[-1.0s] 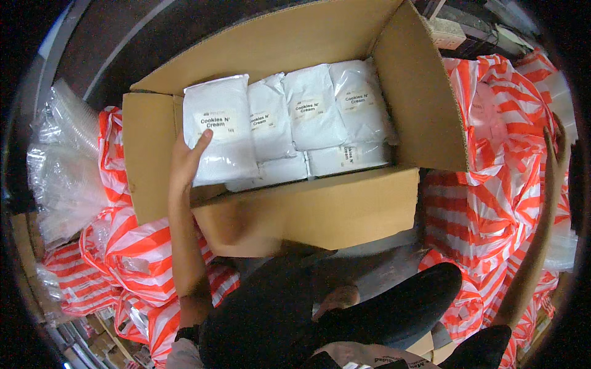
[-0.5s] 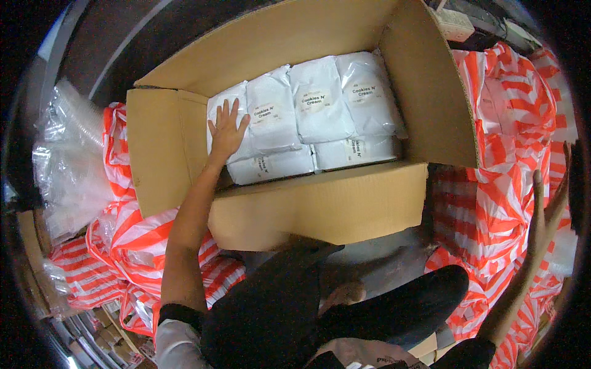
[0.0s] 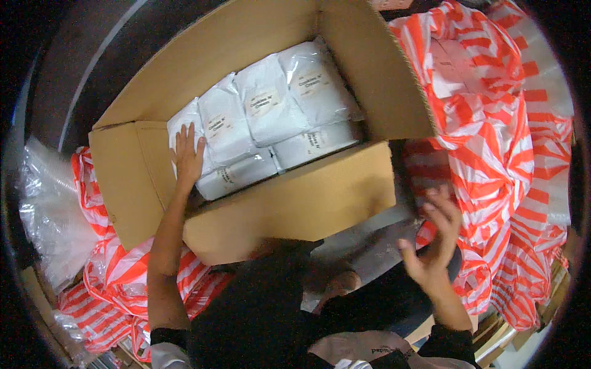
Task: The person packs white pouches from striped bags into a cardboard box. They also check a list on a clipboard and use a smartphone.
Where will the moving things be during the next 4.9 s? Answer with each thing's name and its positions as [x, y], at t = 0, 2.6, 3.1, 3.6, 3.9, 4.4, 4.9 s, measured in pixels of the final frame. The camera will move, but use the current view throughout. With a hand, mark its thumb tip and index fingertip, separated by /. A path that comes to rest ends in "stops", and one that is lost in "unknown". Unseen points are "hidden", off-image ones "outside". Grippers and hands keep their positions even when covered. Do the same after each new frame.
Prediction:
yellow highlighter: hidden [368, 368] [368, 368] [368, 368] [368, 368] [376, 367] outside

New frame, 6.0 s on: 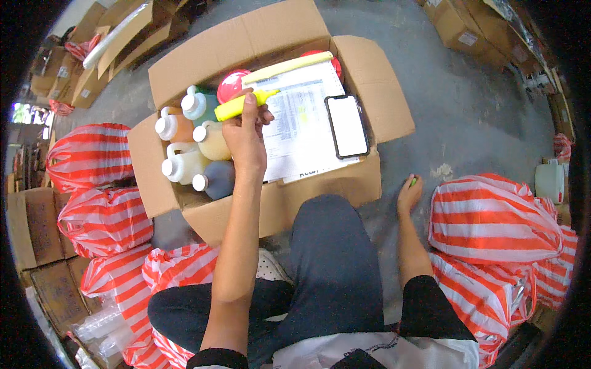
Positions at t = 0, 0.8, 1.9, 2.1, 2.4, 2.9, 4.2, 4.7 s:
yellow highlighter: [243, 104] [252, 107] [279, 109] [276, 108] [255, 109] [170, 142] [292, 148] [298, 136]
yellow highlighter cap: [413, 182] [413, 182] [412, 183] [411, 183] [413, 183] [390, 208] [304, 143] [306, 130]
left hand: [247, 94]/[253, 90] [261, 95]/[257, 100] [288, 98]/[284, 104] [284, 96]/[280, 101] [256, 99]/[255, 97] [163, 139]/[171, 125] [298, 157]/[295, 139] [304, 144]/[293, 118]
right hand: [412, 175]/[416, 176] [408, 178]/[417, 179] [408, 179]/[417, 179] [408, 179]/[417, 179] [409, 179]/[418, 178] [381, 201]/[385, 199] [318, 153]/[335, 134] [338, 142]/[375, 102]

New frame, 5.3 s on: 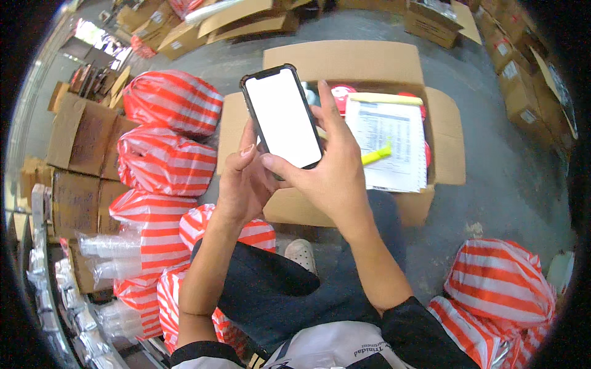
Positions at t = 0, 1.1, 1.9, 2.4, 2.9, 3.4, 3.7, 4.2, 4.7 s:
smartphone in black case: [282, 120] [286, 159] [289, 159] [290, 161] [288, 162] [287, 164] [280, 167] [349, 169] [418, 167]
left hand: [259, 152]/[265, 110] [268, 203]/[257, 125] [284, 204]/[254, 127] [288, 200]/[254, 128] [284, 206]/[254, 130] [278, 198]/[253, 131] [268, 203]/[252, 133] [239, 185]/[251, 158] [135, 221]/[139, 188]
right hand: [280, 157]/[331, 85] [311, 199]/[318, 119] [312, 193]/[321, 118] [305, 193]/[323, 117] [305, 194]/[323, 116] [297, 195]/[321, 119] [300, 203]/[315, 121] [376, 180]/[373, 128] [427, 147]/[438, 144]

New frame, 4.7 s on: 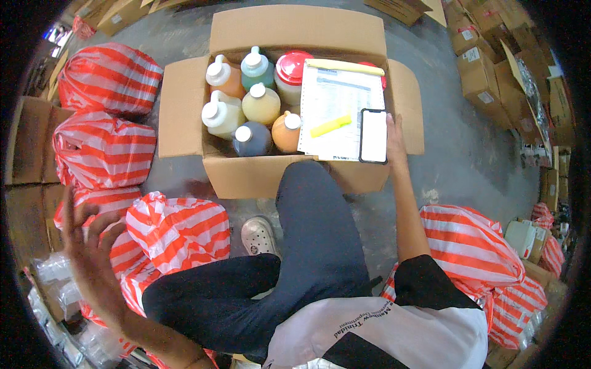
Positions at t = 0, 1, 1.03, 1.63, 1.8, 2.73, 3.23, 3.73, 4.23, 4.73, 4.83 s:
white Matcha pouch: hidden hidden hidden hidden hidden outside outside outside [264, 361] [258, 363] [258, 362]
red and white striped bag: hidden outside outside [187, 350] [190, 346] [199, 365] stops
left hand: [75, 244]/[73, 195] outside outside [199, 345]/[184, 337] [204, 342]/[190, 335] outside outside outside [249, 359]/[253, 353] [250, 354]/[241, 359] [250, 353]/[240, 358]
right hand: [384, 116]/[393, 114] [170, 275]/[156, 254] [170, 274]/[159, 254] [225, 333]/[214, 328] [231, 331]/[222, 325] [212, 325]/[210, 323] [252, 363]/[244, 363] [259, 357]/[250, 358] [259, 361]/[251, 362] outside outside

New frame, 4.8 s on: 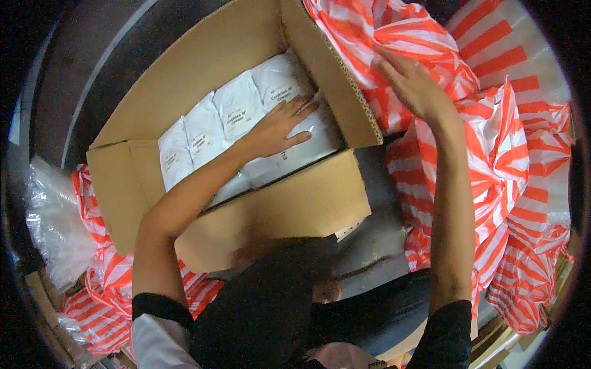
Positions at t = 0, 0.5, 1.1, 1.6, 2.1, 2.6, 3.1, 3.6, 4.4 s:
white Matcha pouch: hidden hidden [415, 58] [410, 62] [422, 63] outside [298, 72] [198, 117] [206, 188]
red and white striped bag: [392, 60] [389, 62] [416, 53] [403, 54] [420, 52] [396, 63] stops
left hand: [309, 135]/[315, 105] [274, 100]/[276, 80] [367, 118]/[365, 97] [395, 98]/[394, 86] [411, 52]/[417, 38] [429, 154]/[434, 55] [252, 112]/[262, 61] [154, 142]/[163, 109] [208, 159]/[204, 159]
right hand: [378, 66]/[384, 53] [376, 97]/[390, 78] [453, 54]/[489, 44] [421, 90]/[425, 90] [426, 54]/[427, 57] unknown

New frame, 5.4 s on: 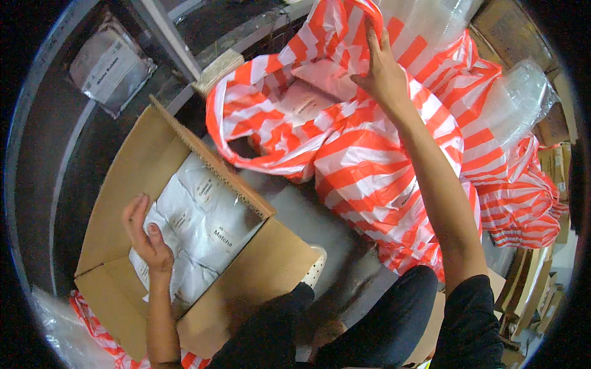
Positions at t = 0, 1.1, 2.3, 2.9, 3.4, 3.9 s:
white Matcha pouch: [305, 103] hidden [214, 277] [189, 198] [208, 198] [205, 201]
red and white striped bag: [291, 101] [316, 86] [291, 116] stops
left hand: [155, 224]/[148, 199] [332, 69]/[337, 72] [162, 284]/[171, 277] [163, 213]/[175, 215] [190, 243]/[201, 241] [184, 193]/[195, 199]
right hand: [357, 76]/[371, 24] [363, 103]/[416, 73] [233, 281]/[235, 236] [264, 278]/[258, 249] [286, 288]/[281, 264] [290, 292]/[284, 268]

